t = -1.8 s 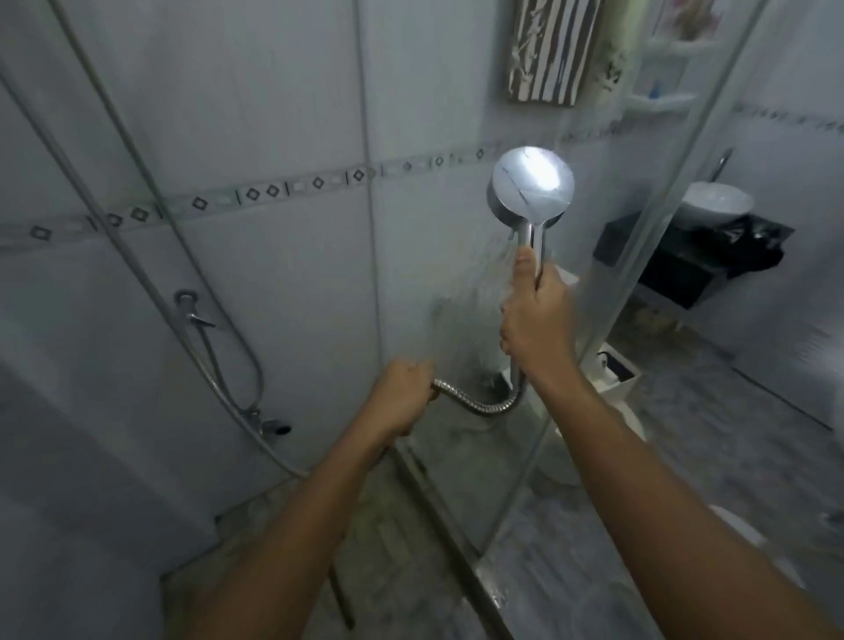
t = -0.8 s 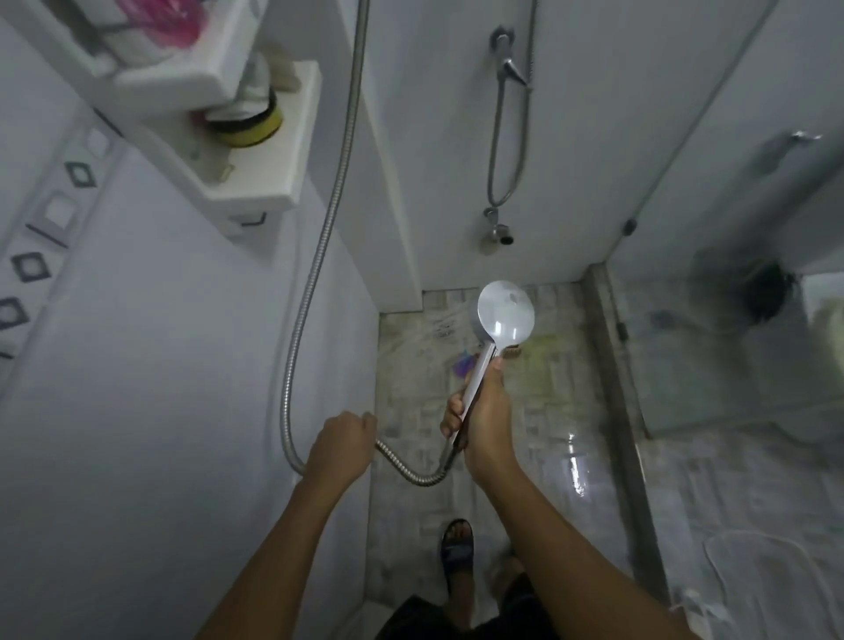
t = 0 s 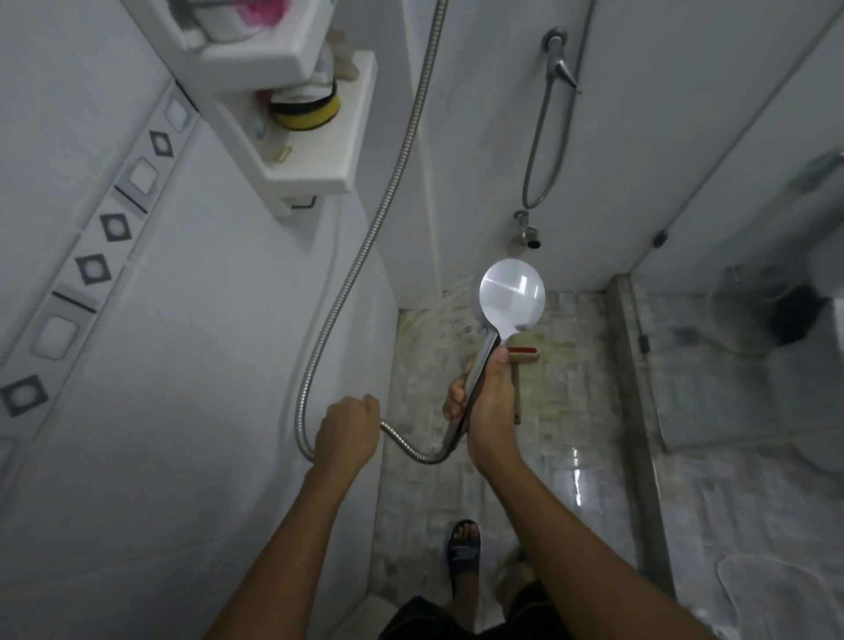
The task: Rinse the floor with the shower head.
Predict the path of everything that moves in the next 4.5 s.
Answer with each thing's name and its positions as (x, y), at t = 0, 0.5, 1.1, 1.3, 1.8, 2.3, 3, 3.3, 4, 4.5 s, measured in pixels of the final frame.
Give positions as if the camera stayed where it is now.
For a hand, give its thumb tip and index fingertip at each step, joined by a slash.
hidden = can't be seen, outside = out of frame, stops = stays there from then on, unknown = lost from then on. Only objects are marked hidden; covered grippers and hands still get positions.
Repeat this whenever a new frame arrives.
chrome shower head: (502, 318) (510, 283) (524, 266) (520, 274) (522, 348) (604, 421) outside outside (837, 416) (747, 319)
flexible metal shower hose: (386, 428) (376, 399) (388, 390) (395, 396) (411, 457) (466, 489) (608, 498) (619, 487) (607, 444) (551, 398)
left hand: (365, 390)/(364, 428) (349, 362)/(353, 402) (361, 353)/(364, 394) (373, 356)/(369, 398) (397, 412)/(389, 449) (451, 446)/(449, 479) (603, 452)/(586, 473) (618, 439)/(600, 468) (597, 405)/(590, 433) (536, 361)/(530, 396)
right hand: (501, 344)/(468, 376) (507, 312)/(467, 344) (519, 295)/(480, 327) (514, 303)/(480, 333) (536, 358)/(494, 403) (610, 433)/(556, 462) outside/(769, 532) outside/(780, 519) (841, 429)/(762, 442) (751, 332)/(685, 358)

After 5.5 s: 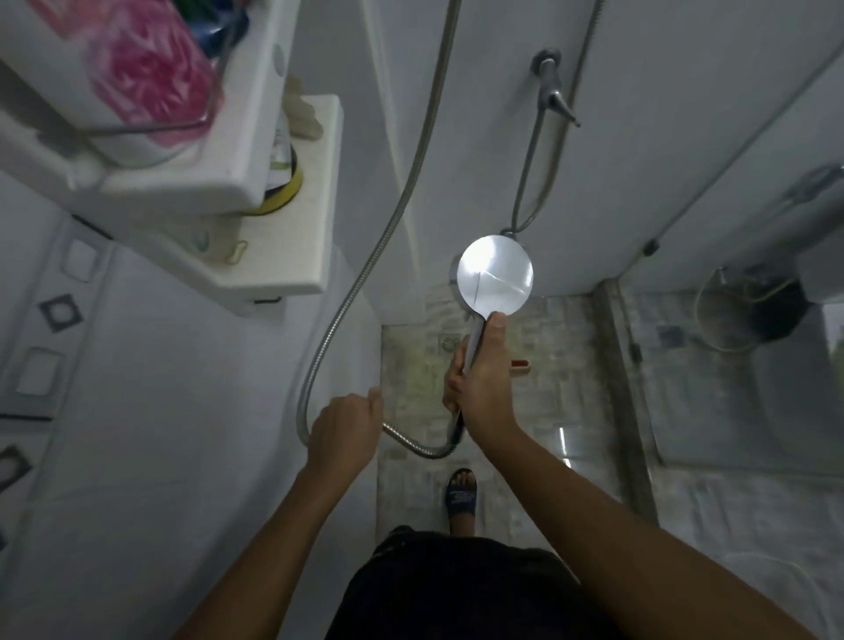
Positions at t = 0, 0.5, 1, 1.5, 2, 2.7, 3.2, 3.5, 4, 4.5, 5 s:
chrome shower head: (489, 298) (426, 287) (433, 296) (474, 298) (510, 280) (600, 273) (601, 333) (624, 369) (679, 423) (697, 379) (648, 436)
flexible metal shower hose: (389, 430) (391, 428) (404, 440) (404, 432) (405, 410) (467, 391) (486, 456) (506, 498) (553, 565) (557, 555) (560, 596)
left hand: (372, 387)/(366, 433) (375, 384)/(367, 428) (389, 396)/(379, 439) (388, 390)/(377, 433) (384, 378)/(381, 412) (452, 349)/(446, 381) (475, 410)/(469, 445) (487, 451)/(487, 492) (518, 524)/(536, 577) (516, 522)/(538, 577) (520, 547)/(534, 603)
right hand: (497, 310)/(465, 366) (442, 294)/(426, 354) (446, 300)/(435, 360) (485, 313)/(459, 365) (520, 292)/(481, 341) (615, 287)/(564, 335) (621, 345)/(577, 398) (642, 379)/(600, 436) (707, 432)/(649, 494) (714, 391)/(664, 451) (671, 446)/(632, 505)

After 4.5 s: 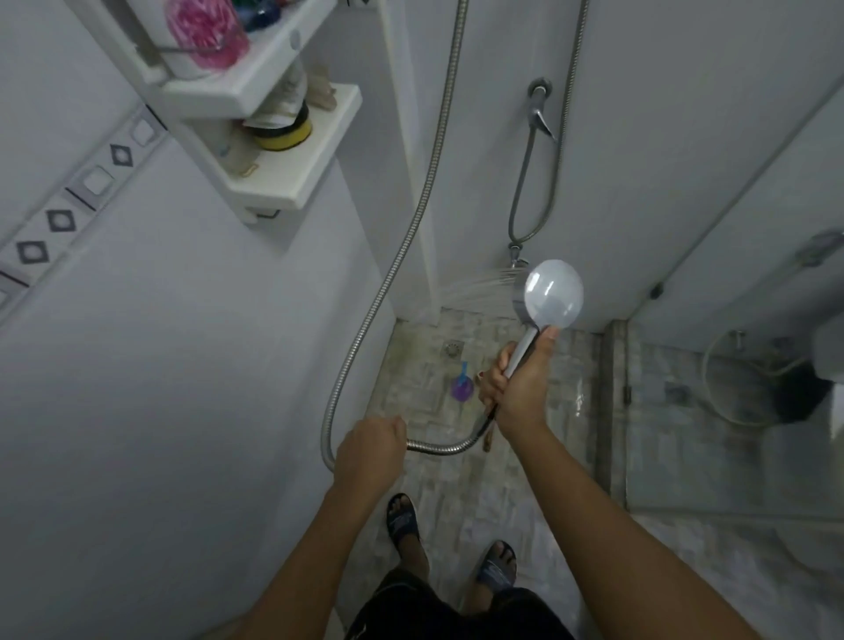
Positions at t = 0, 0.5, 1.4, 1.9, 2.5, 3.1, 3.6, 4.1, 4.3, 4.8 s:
chrome shower head: (542, 314) (502, 359) (503, 318) (497, 293) (623, 381) (696, 411) (717, 442) (789, 412) (777, 380) (711, 284)
flexible metal shower hose: (413, 446) (408, 482) (402, 440) (392, 404) (473, 441) (532, 465) (552, 491) (591, 466) (583, 444) (539, 359)
left hand: (390, 413)/(389, 453) (391, 439)/(384, 477) (382, 405)/(380, 446) (375, 372)/(370, 407) (461, 405)/(455, 432) (521, 426)/(517, 455) (543, 446)/(538, 474) (589, 422)/(570, 438) (585, 401)/(561, 412) (539, 321)/(523, 348)
right hand: (556, 328)/(506, 367) (516, 369)/(479, 415) (515, 328)/(475, 374) (503, 300)/(466, 340) (627, 392)/(568, 413) (705, 426)/(637, 445) (728, 454)/(656, 474) (807, 433)/(725, 450) (790, 398)/(713, 423) (718, 297)/(650, 328)

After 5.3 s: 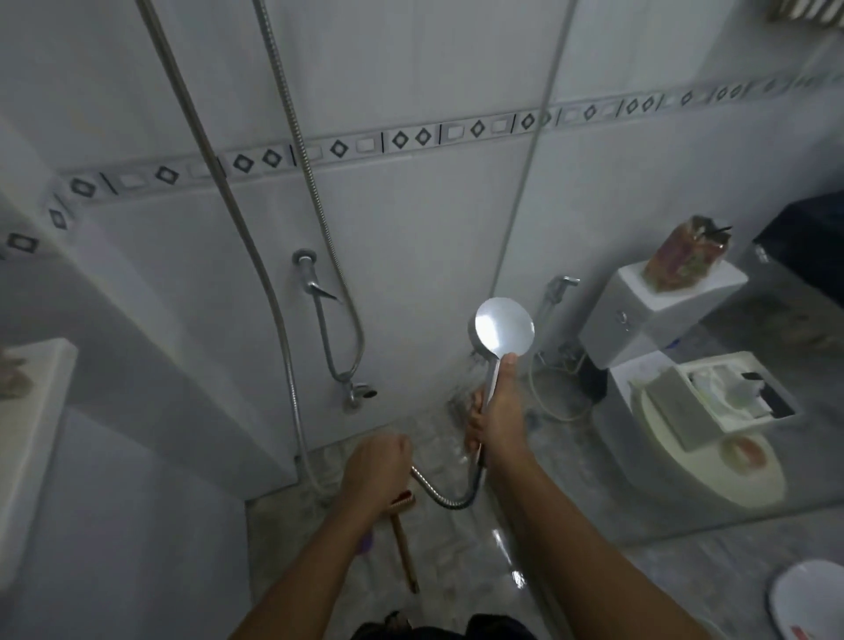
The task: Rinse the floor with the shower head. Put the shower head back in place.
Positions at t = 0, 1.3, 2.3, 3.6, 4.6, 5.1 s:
chrome shower head: (498, 348) (534, 331) (322, 528) (381, 292) (396, 195) (408, 141)
flexible metal shower hose: (415, 474) (449, 481) outside (340, 449) (345, 356) (344, 307)
left hand: (397, 437)/(397, 449) (464, 443)/(462, 465) outside (306, 399)/(302, 436) (323, 286)/(321, 318) (341, 213)/(328, 263)
right hand: (513, 351)/(482, 404) (547, 333)/(533, 389) (345, 522)/(347, 615) (393, 297)/(376, 348) (399, 203)/(382, 245) (414, 147)/(397, 199)

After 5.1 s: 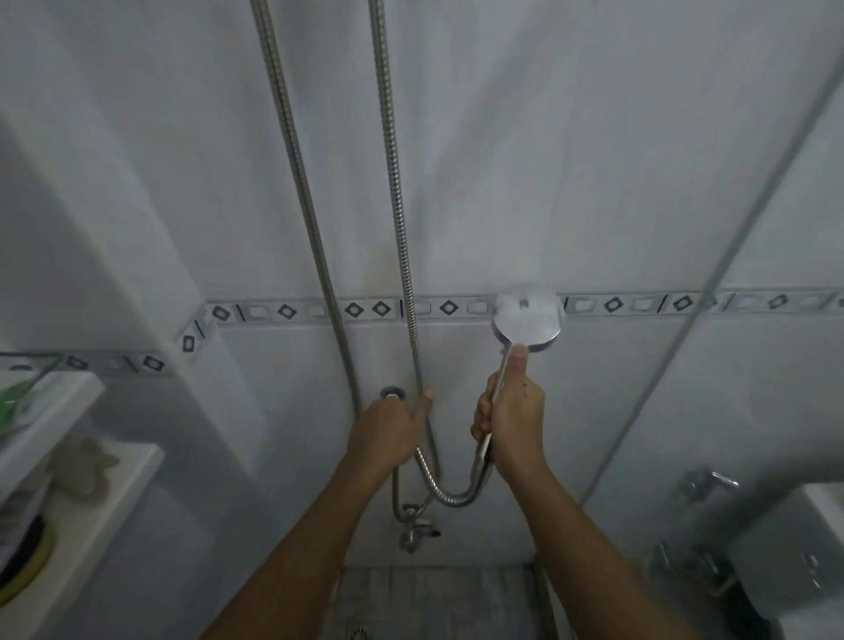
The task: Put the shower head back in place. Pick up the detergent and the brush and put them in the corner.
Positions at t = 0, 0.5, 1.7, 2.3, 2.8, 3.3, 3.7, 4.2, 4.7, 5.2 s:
chrome shower head: (520, 337) outside hidden hidden hidden hidden hidden hidden hidden hidden
flexible metal shower hose: (419, 457) (474, 132) (583, 67) (575, 98) (552, 128) (437, 413) (437, 413) hidden hidden hidden
left hand: (431, 386)/(406, 429) outside/(469, 110) outside outside outside/(640, 4) (415, 327)/(401, 299) (343, 550)/(334, 526) outside outside outside
right hand: (525, 345)/(494, 396) outside unknown

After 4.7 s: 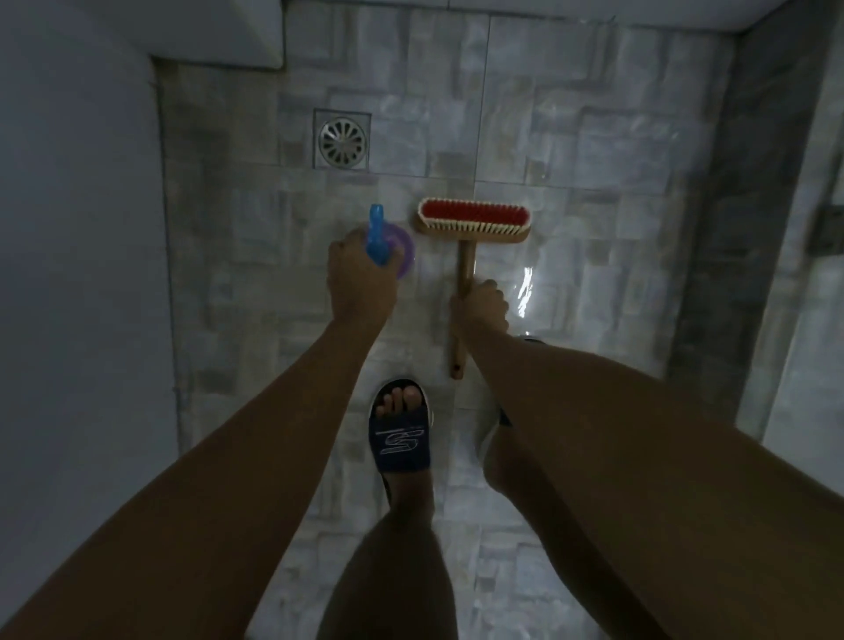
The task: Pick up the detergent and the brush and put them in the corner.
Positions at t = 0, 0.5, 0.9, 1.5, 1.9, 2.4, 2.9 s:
purple spray bottle with blue nozzle: (389, 247) (356, 208) hidden hidden hidden hidden hidden
wooden scrub brush: (470, 247) (469, 205) hidden hidden hidden hidden hidden
left hand: (401, 249)/(371, 240) (378, 240)/(374, 254) (101, 240)/(35, 338) unknown
right hand: (458, 294)/(474, 292) (451, 270)/(461, 250) (478, 21)/(472, 48) unknown

